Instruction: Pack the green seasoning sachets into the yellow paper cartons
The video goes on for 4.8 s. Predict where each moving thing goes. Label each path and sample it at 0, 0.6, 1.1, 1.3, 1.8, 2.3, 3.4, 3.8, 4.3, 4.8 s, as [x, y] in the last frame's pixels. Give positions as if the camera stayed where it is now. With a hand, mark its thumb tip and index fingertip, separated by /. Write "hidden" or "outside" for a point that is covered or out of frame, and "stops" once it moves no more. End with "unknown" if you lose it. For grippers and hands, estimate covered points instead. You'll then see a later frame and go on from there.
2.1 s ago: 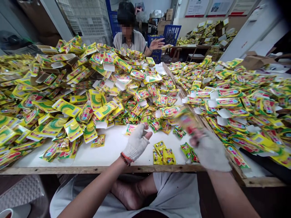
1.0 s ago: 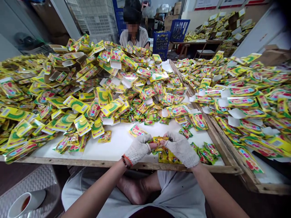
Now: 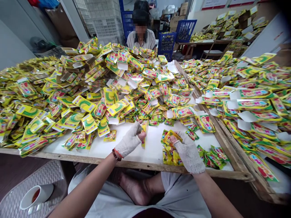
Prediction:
yellow paper carton: [144, 133] [147, 146] [151, 146] [152, 146] [154, 148] [156, 148] hidden hidden hidden hidden
bunch of seasoning sachets: [173, 138] [177, 140] [171, 143] [168, 145] [166, 148] hidden hidden hidden hidden hidden
yellow paper carton: [183, 113] [183, 113] [183, 113] [183, 113] [183, 113] [183, 113] [183, 113] [183, 113] [177, 130] [176, 130]
left hand: [145, 133]/[144, 124] [142, 144]/[152, 140] [149, 154]/[152, 140] [152, 155]/[152, 143] [150, 157]/[155, 141] [151, 155]/[154, 140] [174, 135]/[174, 128] [159, 143]/[158, 140] [171, 147]/[170, 144] [170, 140]/[165, 139]
right hand: [171, 136]/[170, 134] [176, 137]/[175, 135] [170, 140]/[168, 140] [170, 142]/[168, 141] [167, 145]/[165, 144] [164, 149]/[160, 144] [200, 123]/[197, 122] [181, 138]/[178, 136] [184, 135]/[185, 132] [200, 140]/[202, 140]

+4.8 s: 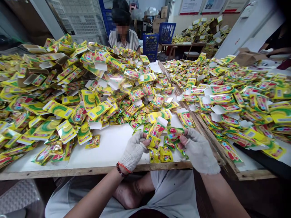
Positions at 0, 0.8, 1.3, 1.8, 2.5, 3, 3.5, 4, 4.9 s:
yellow paper carton: [157, 129] [157, 129] [159, 130] [157, 145] [156, 147] [155, 149] [171, 121] hidden hidden
bunch of green seasoning sachets: [176, 134] [158, 141] [176, 144] [173, 137] [166, 143] hidden hidden hidden hidden
bunch of green seasoning sachets: hidden hidden hidden hidden hidden hidden [170, 142] [169, 141] [162, 145]
left hand: [152, 140]/[148, 139] [154, 142]/[149, 140] [162, 138]/[157, 136] [156, 153]/[152, 139] [159, 158]/[154, 140] [159, 159]/[156, 140] [154, 126]/[156, 129] [165, 148]/[162, 147] [155, 144]/[152, 148]
right hand: [179, 136]/[181, 136] [163, 144]/[167, 148] [172, 144]/[171, 140] [172, 136]/[171, 134] [166, 141]/[165, 141] [159, 155]/[154, 149] [179, 119]/[178, 121] [174, 141]/[174, 139] [161, 145]/[160, 139]

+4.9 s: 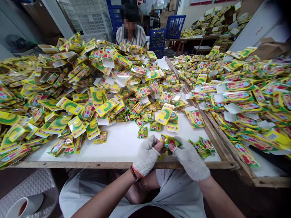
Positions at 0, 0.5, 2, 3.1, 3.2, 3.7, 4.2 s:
yellow paper carton: [165, 114] [166, 114] [156, 138] [164, 143] [164, 143] [205, 85] hidden
bunch of green seasoning sachets: [169, 143] [179, 141] [173, 137] hidden hidden hidden hidden
left hand: [162, 142]/[159, 146] [159, 123]/[162, 117] [155, 146]/[153, 132] [159, 151]/[163, 135] [164, 151]/[164, 133] [162, 137]/[161, 132] [158, 143]/[158, 142]
right hand: [168, 143]/[167, 138] [175, 141]/[176, 136] [172, 135]/[170, 134] [166, 148]/[164, 150] [167, 146]/[167, 151] [216, 98]/[204, 103] [184, 153]/[184, 146]

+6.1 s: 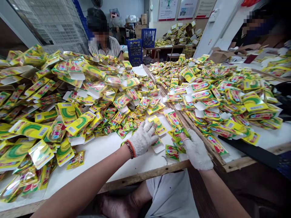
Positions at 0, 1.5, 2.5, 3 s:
yellow paper carton: [156, 143] [148, 152] stops
bunch of green seasoning sachets: [179, 137] [161, 151] [160, 154] hidden
left hand: [150, 143]/[159, 135] [144, 162]/[147, 146] [146, 162]/[148, 144] [147, 162]/[149, 144]
right hand: [181, 134]/[180, 133] [161, 145]/[160, 147] [161, 147]/[159, 148] [155, 154]/[153, 154]

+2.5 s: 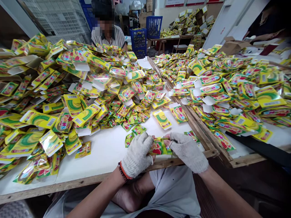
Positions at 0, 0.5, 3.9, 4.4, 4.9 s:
left hand: [151, 154]/[154, 137] [152, 154]/[154, 137] outside unknown
right hand: [167, 140]/[165, 141] [161, 147]/[158, 147] unknown

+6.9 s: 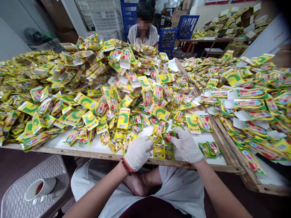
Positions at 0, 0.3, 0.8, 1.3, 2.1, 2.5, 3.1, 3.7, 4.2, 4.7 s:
bunch of green seasoning sachets: [170, 137] [172, 140] [171, 144] [156, 150] [162, 142] [162, 142] [161, 143] hidden hidden hidden
yellow paper carton: [124, 118] [124, 118] [124, 118] [124, 118] [113, 108] [143, 140] [148, 143] [153, 146] [154, 149] hidden
left hand: [153, 147]/[152, 147] [158, 149]/[159, 147] [152, 146]/[153, 141] [149, 143]/[147, 144] [126, 120]/[120, 113] [146, 147]/[145, 134] [147, 151]/[145, 135] [148, 150]/[149, 139] [151, 153]/[152, 141] [156, 130]/[159, 128]
right hand: [168, 137]/[172, 138] [175, 140]/[177, 143] [171, 146]/[169, 140] [158, 148]/[155, 145] [160, 143]/[160, 136] unknown

